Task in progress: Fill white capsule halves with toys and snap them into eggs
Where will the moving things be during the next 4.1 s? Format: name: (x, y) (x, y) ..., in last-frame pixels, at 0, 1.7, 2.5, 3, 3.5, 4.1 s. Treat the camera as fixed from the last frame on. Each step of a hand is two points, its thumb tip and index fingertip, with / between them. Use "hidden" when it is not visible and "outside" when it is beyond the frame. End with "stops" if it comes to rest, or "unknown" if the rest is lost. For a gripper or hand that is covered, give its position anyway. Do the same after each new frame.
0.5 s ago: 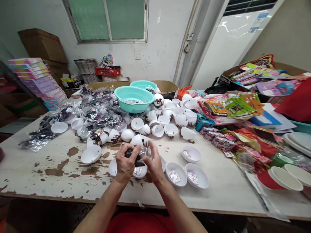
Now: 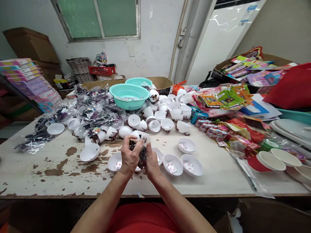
black toy in clear plastic bag: (140, 153) (171, 177) (179, 167) (180, 169) (179, 171) (182, 174)
white capsule bottom half: (173, 165) (173, 165) (173, 165) (182, 176) (181, 179) hidden
white capsule bottom half: (191, 165) (191, 165) (207, 162) (208, 160) stops
left hand: (140, 140)/(137, 139) (179, 168)/(185, 166) (182, 164)/(184, 162) (187, 166)/(185, 165) (182, 165)/(182, 156) (188, 173)/(193, 159)
right hand: (147, 143)/(140, 155) (193, 167)/(180, 164) (199, 164)/(214, 159) (173, 173)/(185, 161) (174, 182)/(175, 161) (172, 177)/(173, 163)

